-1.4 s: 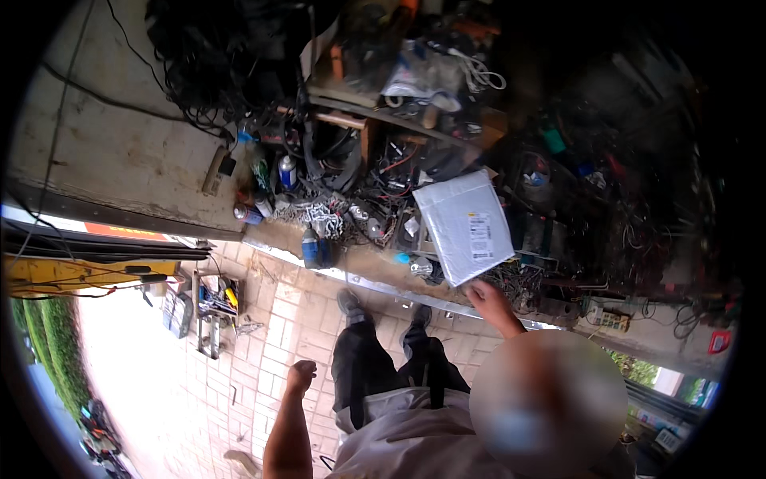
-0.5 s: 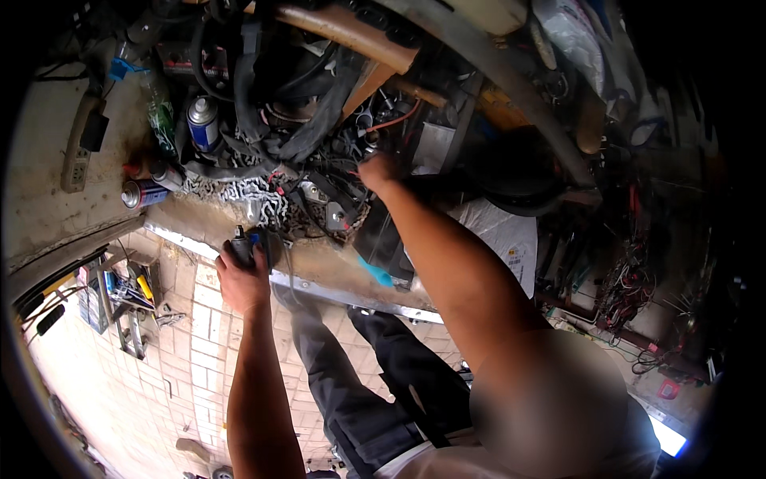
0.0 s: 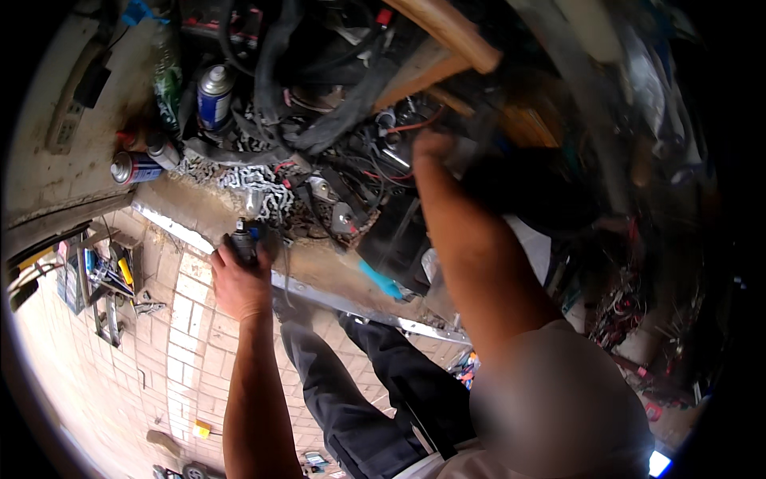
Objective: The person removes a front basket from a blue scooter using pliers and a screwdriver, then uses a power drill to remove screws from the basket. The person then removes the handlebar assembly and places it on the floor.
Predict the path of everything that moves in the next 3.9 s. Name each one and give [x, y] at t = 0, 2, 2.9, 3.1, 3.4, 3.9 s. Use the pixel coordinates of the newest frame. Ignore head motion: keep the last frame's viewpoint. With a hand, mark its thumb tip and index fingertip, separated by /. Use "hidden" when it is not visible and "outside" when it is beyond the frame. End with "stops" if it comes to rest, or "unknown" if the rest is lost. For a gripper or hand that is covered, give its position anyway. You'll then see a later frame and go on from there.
blue cordless impact drill: [247, 243] [253, 245] outside outside outside outside
left hand: [258, 246]/[225, 238] [279, 215]/[259, 207] outside outside outside outside
right hand: [427, 125]/[426, 129] [443, 117]/[444, 122] outside outside outside outside

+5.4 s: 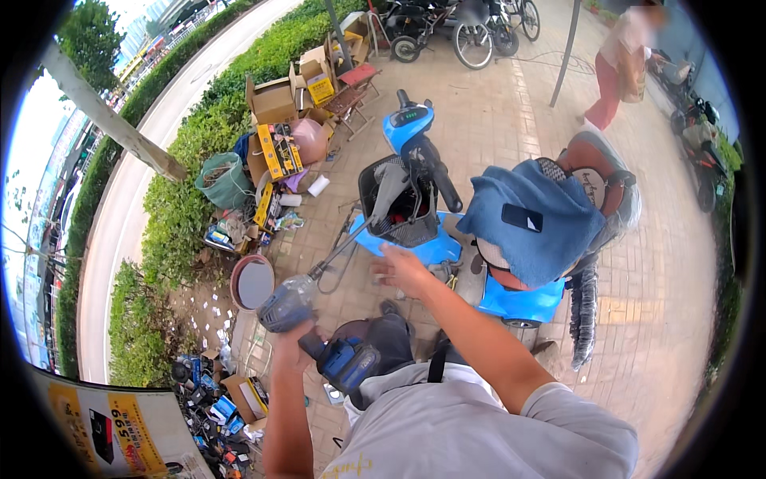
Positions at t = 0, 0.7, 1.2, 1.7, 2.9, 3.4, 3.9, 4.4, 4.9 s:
blue cordless impact drill: [314, 335] [349, 247] [354, 238] [355, 235] [343, 240] [345, 233] [354, 225] [353, 220] [354, 219]
long black socket extension bit: [343, 248] [385, 213] [395, 210] [399, 207] [394, 206] [392, 203] [392, 200] [394, 196] [395, 193]
left hand: [309, 322]/[308, 308] [350, 227]/[358, 230] [357, 223]/[365, 227] [359, 222]/[366, 225] [346, 226]/[354, 228] [348, 220]/[355, 224] [355, 213]/[364, 217] [358, 208]/[366, 214] [359, 207]/[366, 211]
right hand: [384, 248]/[377, 257] [418, 200]/[413, 202] [423, 202]/[420, 205] [427, 202]/[424, 203] [429, 197]/[425, 200] [431, 192]/[428, 192] [425, 189]/[429, 188] stops

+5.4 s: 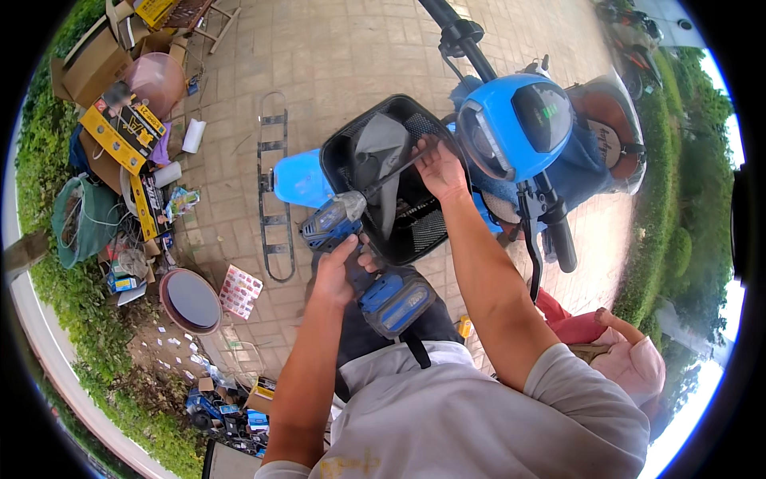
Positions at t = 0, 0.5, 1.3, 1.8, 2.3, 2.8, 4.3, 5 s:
blue cordless impact drill: [359, 261] [352, 288] [351, 291] [366, 273] [358, 282] [366, 270] [350, 248] [345, 253]
long black socket extension bit: [397, 171] [378, 191] [370, 194] [383, 189] [379, 195] [384, 185] [386, 170] [382, 173]
left hand: [353, 237]/[358, 230] [343, 262]/[348, 254] [343, 272]/[345, 260] [361, 252]/[361, 240] [355, 264]/[356, 256] [361, 249]/[364, 240] [350, 228]/[351, 223] [343, 229]/[348, 226]
right hand: [440, 140]/[432, 137] [416, 148]/[407, 151] [408, 144]/[398, 147] [416, 151]/[411, 148] [425, 147]/[413, 150] [413, 156]/[408, 153] [417, 149]/[414, 147] [425, 151]/[418, 148]

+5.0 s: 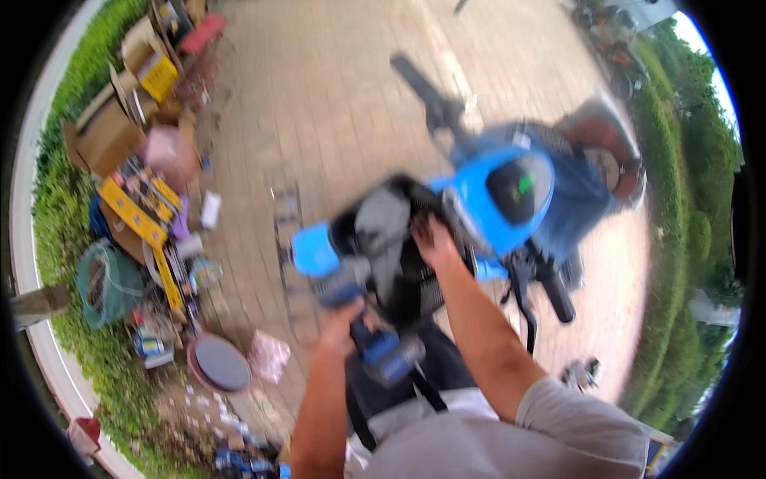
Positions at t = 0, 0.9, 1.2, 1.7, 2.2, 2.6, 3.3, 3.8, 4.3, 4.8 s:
blue cordless impact drill: [364, 321] [354, 305] [355, 306] [356, 337] [361, 341] [356, 330] [358, 339] [360, 342] [376, 333] [377, 336]
long black socket extension bit: [391, 243] [387, 239] [388, 240] [375, 247] [387, 258] [382, 242] [384, 244] [383, 251] [407, 249] [412, 251]
left hand: [360, 300]/[365, 296] [353, 293]/[356, 289] [356, 296]/[365, 294] [346, 318]/[349, 307] [350, 326]/[352, 320] [351, 316]/[356, 311] [353, 317]/[358, 312] [351, 322]/[354, 314] [371, 313]/[374, 305] [372, 316]/[375, 308]
right hand: [430, 214]/[423, 212] [429, 211]/[423, 209] [429, 211]/[420, 205] [434, 215]/[424, 206] [429, 210]/[429, 212] [432, 211]/[430, 209] [433, 210]/[431, 210] [424, 207]/[425, 208] [422, 234]/[420, 233] [424, 239]/[424, 241]

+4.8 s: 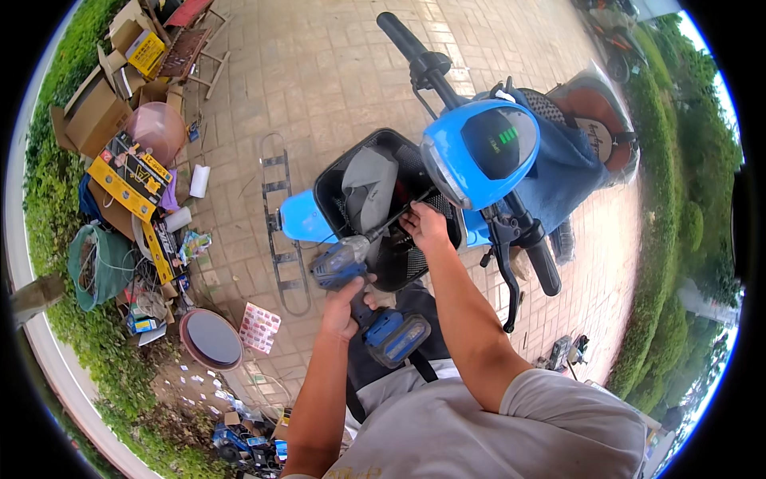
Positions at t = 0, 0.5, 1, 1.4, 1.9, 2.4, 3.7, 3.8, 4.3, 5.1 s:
blue cordless impact drill: [365, 301] [363, 300] [361, 297] [359, 298] [358, 298] [340, 344] [292, 372] [289, 368] [292, 301] [456, 312]
long black socket extension bit: [401, 213] [402, 212] [402, 210] [402, 212] [399, 214] [351, 260] [234, 329] [233, 323] [240, 281] [412, 284]
black scooter basket with grey cloth: [385, 210] [382, 208] [384, 208] [383, 209] [379, 214] [337, 251] [207, 242] [214, 236] [219, 242] [219, 242]
left hand: [360, 279]/[363, 272] [359, 279]/[362, 270] [358, 278]/[361, 267] [356, 278]/[359, 269] [358, 280]/[359, 270] [343, 332]/[333, 313] [258, 366]/[260, 362] [255, 359]/[256, 354] [283, 310]/[277, 301] [368, 273]/[368, 270]
right hand: [413, 203]/[413, 204] [448, 222]/[469, 204] [451, 224]/[451, 204] [451, 225]/[449, 204] [445, 231]/[443, 214] [406, 255]/[401, 237] [244, 246]/[246, 236] [256, 241]/[257, 229] [296, 320]/[287, 303] [437, 312]/[436, 293]

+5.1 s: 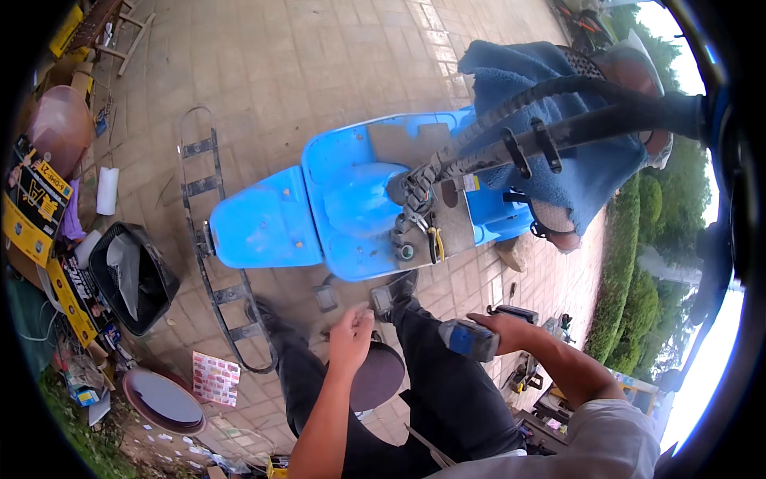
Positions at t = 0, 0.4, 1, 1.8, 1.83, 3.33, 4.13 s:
blue cordless impact drill: [481, 335] [479, 318] [432, 327] [461, 363] [461, 363] [461, 363] hidden
long black socket extension bit: [414, 306] [467, 285] [459, 275] hidden hidden hidden hidden
handlebar assembly with blue headlight and black stem: [622, 122] [622, 122] [622, 122] [622, 122] [622, 122] [622, 122] [551, 123]
left hand: [368, 314]/[364, 306] [376, 295]/[364, 276] [384, 249]/[346, 212] [430, 112]/[398, 83] [435, 97]/[403, 72] [377, 154]/[362, 130] [408, 158]/[400, 164]
right hand: [478, 351]/[469, 324] [474, 319]/[477, 316] [436, 297]/[444, 296] [577, 210]/[587, 171] [603, 220]/[615, 177] [643, 230]/[634, 206] [476, 126]/[470, 131]

